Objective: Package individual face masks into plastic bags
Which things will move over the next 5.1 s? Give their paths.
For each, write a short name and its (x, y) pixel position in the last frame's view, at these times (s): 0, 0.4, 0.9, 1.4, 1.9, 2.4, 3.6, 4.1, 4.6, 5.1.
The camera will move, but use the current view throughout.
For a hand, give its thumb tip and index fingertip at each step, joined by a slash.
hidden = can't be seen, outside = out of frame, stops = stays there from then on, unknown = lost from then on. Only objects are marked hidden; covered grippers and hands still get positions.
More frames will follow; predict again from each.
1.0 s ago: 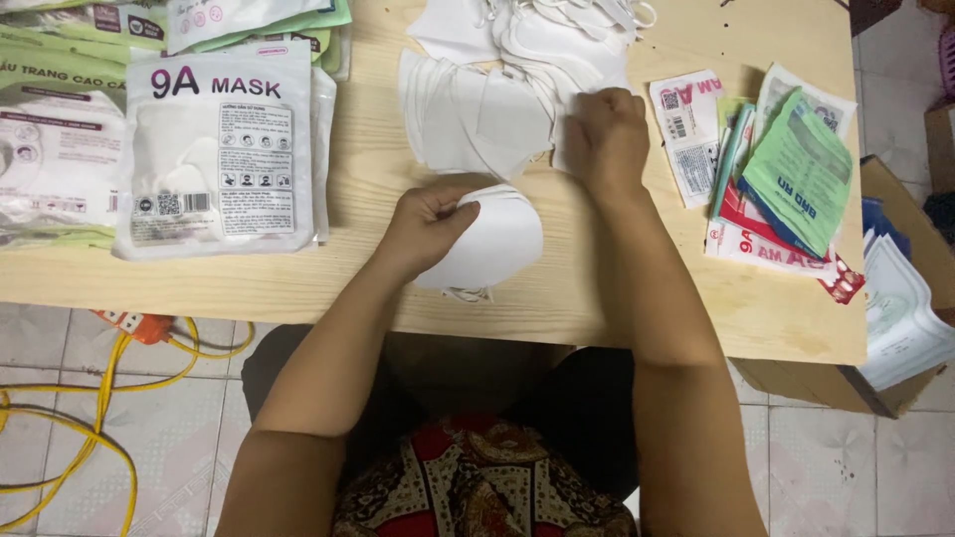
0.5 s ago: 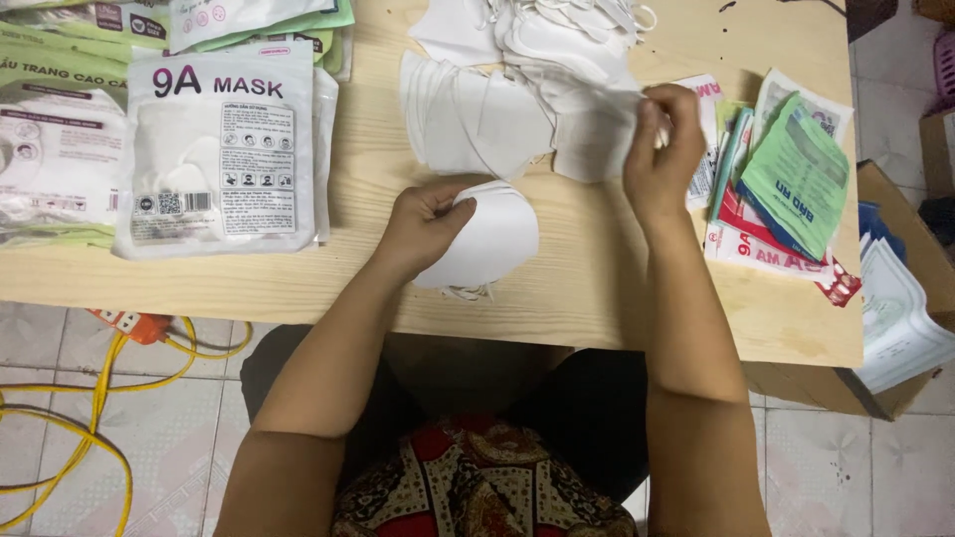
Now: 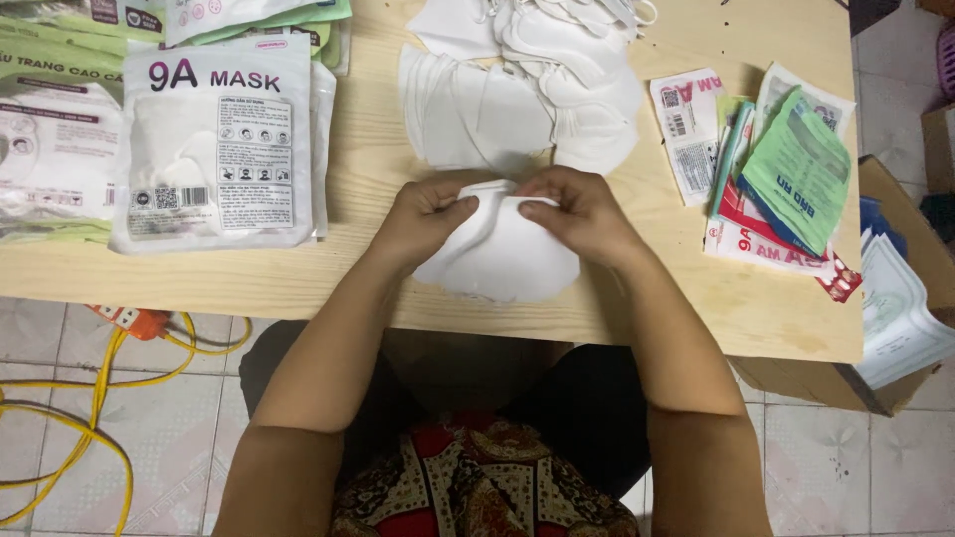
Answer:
stack of white face masks: (466, 243) (482, 248) (486, 238) (481, 235) (483, 237) (483, 238) (459, 237) (472, 242) stops
white folded face mask: (522, 254) (500, 257) hidden hidden hidden hidden hidden hidden hidden hidden
white folded face mask: (594, 101) (594, 101) (587, 106) (593, 99) (585, 95) (584, 95) (529, 251) (485, 243) (478, 245) (479, 249)
left hand: (483, 195)/(492, 182) (488, 216)/(494, 205) (480, 202)/(483, 191) (477, 202)/(481, 192) (480, 204)/(483, 195) (476, 204)/(481, 197) (483, 196)/(485, 187) stops
right hand: (525, 208)/(522, 187) (497, 211)/(500, 196) (611, 127)/(608, 119) (636, 114)/(627, 111) (600, 140)/(599, 123) (613, 126)/(606, 113) (541, 207)/(530, 178) (499, 200)/(502, 191) (497, 193)/(504, 195) (493, 199)/(497, 200)

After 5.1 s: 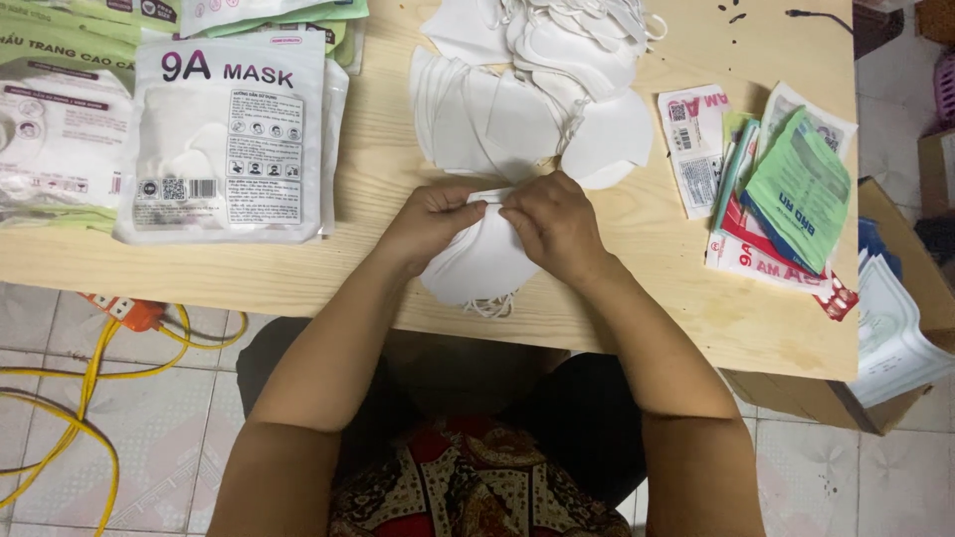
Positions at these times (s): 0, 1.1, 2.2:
stack of white face masks: (477, 254) (494, 242) (489, 253)
white folded face mask: (609, 139) (603, 136) (506, 260)
right hand: (503, 206)/(507, 207) (653, 142)/(646, 134) (499, 221)/(514, 198)

